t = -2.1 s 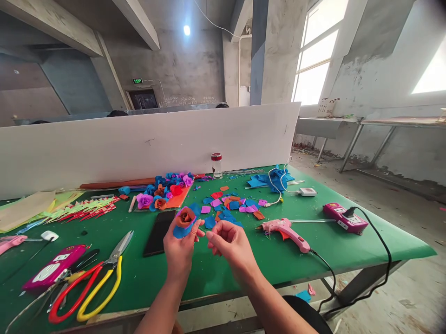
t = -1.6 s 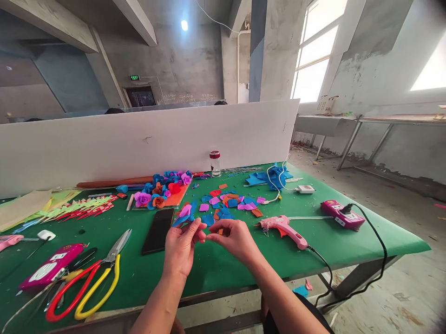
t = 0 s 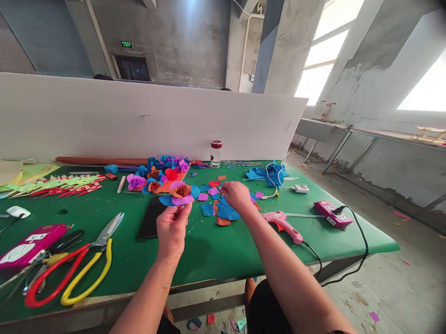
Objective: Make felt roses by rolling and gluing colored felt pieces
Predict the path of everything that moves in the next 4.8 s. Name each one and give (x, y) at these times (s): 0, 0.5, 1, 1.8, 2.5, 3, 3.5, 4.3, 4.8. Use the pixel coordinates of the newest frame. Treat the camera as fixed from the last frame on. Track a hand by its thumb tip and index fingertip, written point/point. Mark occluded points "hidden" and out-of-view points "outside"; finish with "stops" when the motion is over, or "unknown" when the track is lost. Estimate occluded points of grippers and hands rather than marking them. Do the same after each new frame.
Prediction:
orange, purple and blue felt rose: (180, 193) (181, 193) (190, 189) (212, 207) (229, 221) stops
blue felt petal: hidden hidden hidden (221, 202) (223, 243) (221, 246) stops
pink hot glue gun: (281, 223) (281, 223) (281, 223) (281, 223) (290, 213) (285, 223) (255, 240) (248, 243) (246, 243)
left hand: (191, 204)/(187, 217) (192, 204)/(188, 215) (201, 200)/(194, 215) (220, 200)/(211, 201) (226, 237)/(219, 233) (221, 240)/(218, 236) (219, 240)/(219, 239) stops
right hand: (223, 192)/(221, 194) (227, 201)/(224, 201) (220, 199)/(219, 195) (236, 205)/(237, 205) (292, 219)/(300, 226) (291, 234)/(275, 236) (261, 256)/(257, 252) (254, 256)/(245, 251) (253, 255)/(253, 257)

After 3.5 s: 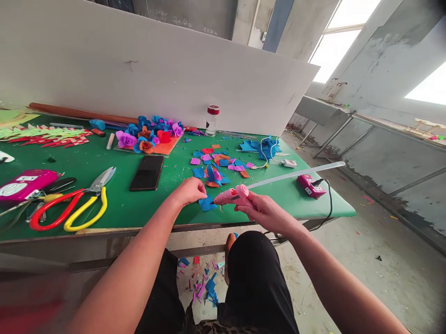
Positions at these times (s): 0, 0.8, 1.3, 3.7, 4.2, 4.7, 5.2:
right hand: (239, 207)/(236, 205) (233, 206)/(226, 204) (232, 206)/(232, 209) (240, 201)/(227, 200) (237, 205)/(228, 203) unknown

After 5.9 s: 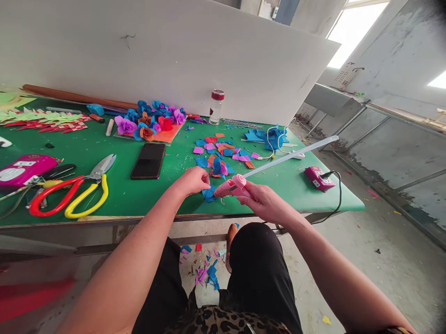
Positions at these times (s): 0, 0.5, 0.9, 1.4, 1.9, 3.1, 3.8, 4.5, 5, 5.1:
orange, purple and blue felt rose: (220, 167) (220, 167) (220, 167) (220, 167) (220, 167) (196, 129) (219, 137) (214, 143) stops
blue felt petal: (209, 194) (210, 194) (210, 195) (214, 188) (216, 186) (223, 137) (224, 140) (224, 138) (220, 134) (217, 133)
pink hot glue gun: (234, 186) (244, 184) (244, 181) (265, 175) (269, 180) stops
left hand: (207, 187)/(208, 188) (207, 188)/(208, 188) (209, 188)/(207, 187) (217, 182)/(209, 180) (219, 179)/(211, 178) (199, 153)/(198, 152) (215, 160)/(212, 161) (209, 162)/(208, 161) (206, 161)/(205, 162) (205, 161)/(205, 160)
right hand: (241, 196)/(232, 194) (246, 190)/(242, 198) (249, 185)/(246, 188) (270, 176)/(271, 189) (235, 176)/(232, 179) (229, 139)/(222, 146) (228, 145)/(221, 151) (227, 145)/(221, 150) (222, 145)/(217, 151) (221, 144)/(216, 152)

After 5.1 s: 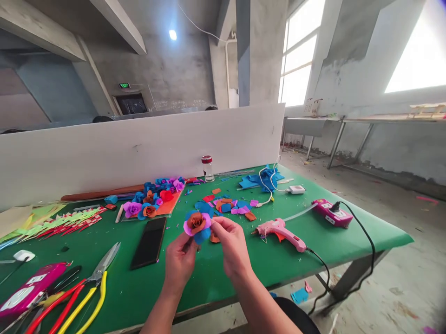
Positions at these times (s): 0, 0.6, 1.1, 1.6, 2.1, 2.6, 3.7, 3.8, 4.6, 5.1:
left hand: (201, 236)/(203, 232) (193, 238)/(203, 237) (196, 237)/(203, 231) (201, 236)/(204, 241) (204, 231)/(205, 230) (207, 231)/(208, 233) (205, 232)/(208, 235) (203, 233)/(208, 239) (191, 226)/(195, 227) (194, 233)/(192, 228)
right hand: (208, 220)/(206, 226) (207, 227)/(205, 236) (206, 226)/(201, 241) (206, 226)/(200, 237) (215, 219)/(211, 221) (205, 224)/(204, 228) (204, 230)/(204, 222) (202, 231)/(203, 227) (204, 228)/(206, 227) (200, 233)/(202, 228)

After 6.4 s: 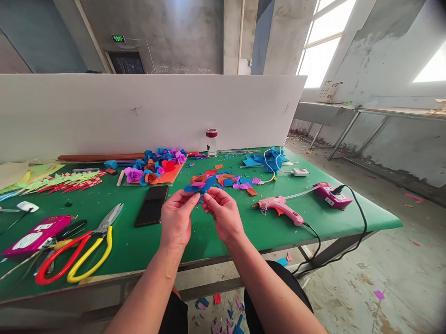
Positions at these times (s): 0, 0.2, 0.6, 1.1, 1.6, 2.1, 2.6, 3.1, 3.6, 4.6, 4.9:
orange, purple and blue felt rose: (200, 184) (203, 182) (212, 176) (201, 183) (200, 184) (198, 183) (193, 182) (193, 186) (192, 187) stops
pink hot glue gun: (279, 206) (279, 206) (279, 206) (279, 206) (279, 206) (279, 206) (279, 206) (276, 203) (269, 188) (230, 189) (229, 190)
left hand: (201, 195)/(197, 192) (196, 195)/(198, 193) (198, 196)/(202, 192) (199, 192)/(197, 187) (200, 192)/(197, 188) (201, 192)/(198, 192) (197, 191)/(193, 190) (195, 193)/(192, 192) (192, 194)/(190, 195) (191, 198)/(190, 195) (191, 199)/(190, 196)
right hand: (204, 195)/(207, 192) (205, 195)/(208, 192) (211, 190)/(214, 188) (204, 196)/(205, 194) (203, 197)/(204, 195) (203, 194)/(205, 195) (228, 182)/(225, 183) (282, 207)/(294, 215) (273, 194)/(268, 196) (234, 206)/(234, 199) (234, 205)/(235, 201)

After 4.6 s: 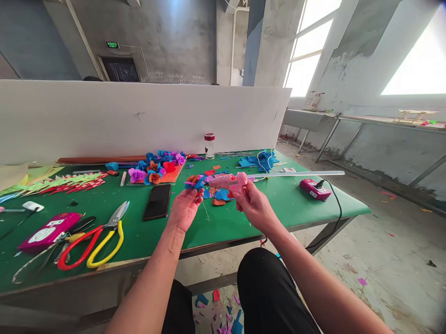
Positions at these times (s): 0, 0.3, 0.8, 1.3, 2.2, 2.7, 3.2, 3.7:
pink hot glue gun: (230, 183) (229, 183) (229, 182) (228, 182) (228, 180) (234, 184) (244, 187) (266, 193)
right hand: (235, 194)/(234, 190) (235, 193)/(235, 191) (235, 194)/(235, 190) (234, 193)/(234, 190) (234, 192)/(236, 191) (234, 186)/(235, 192) (247, 192)/(245, 194) (265, 193)/(273, 205)

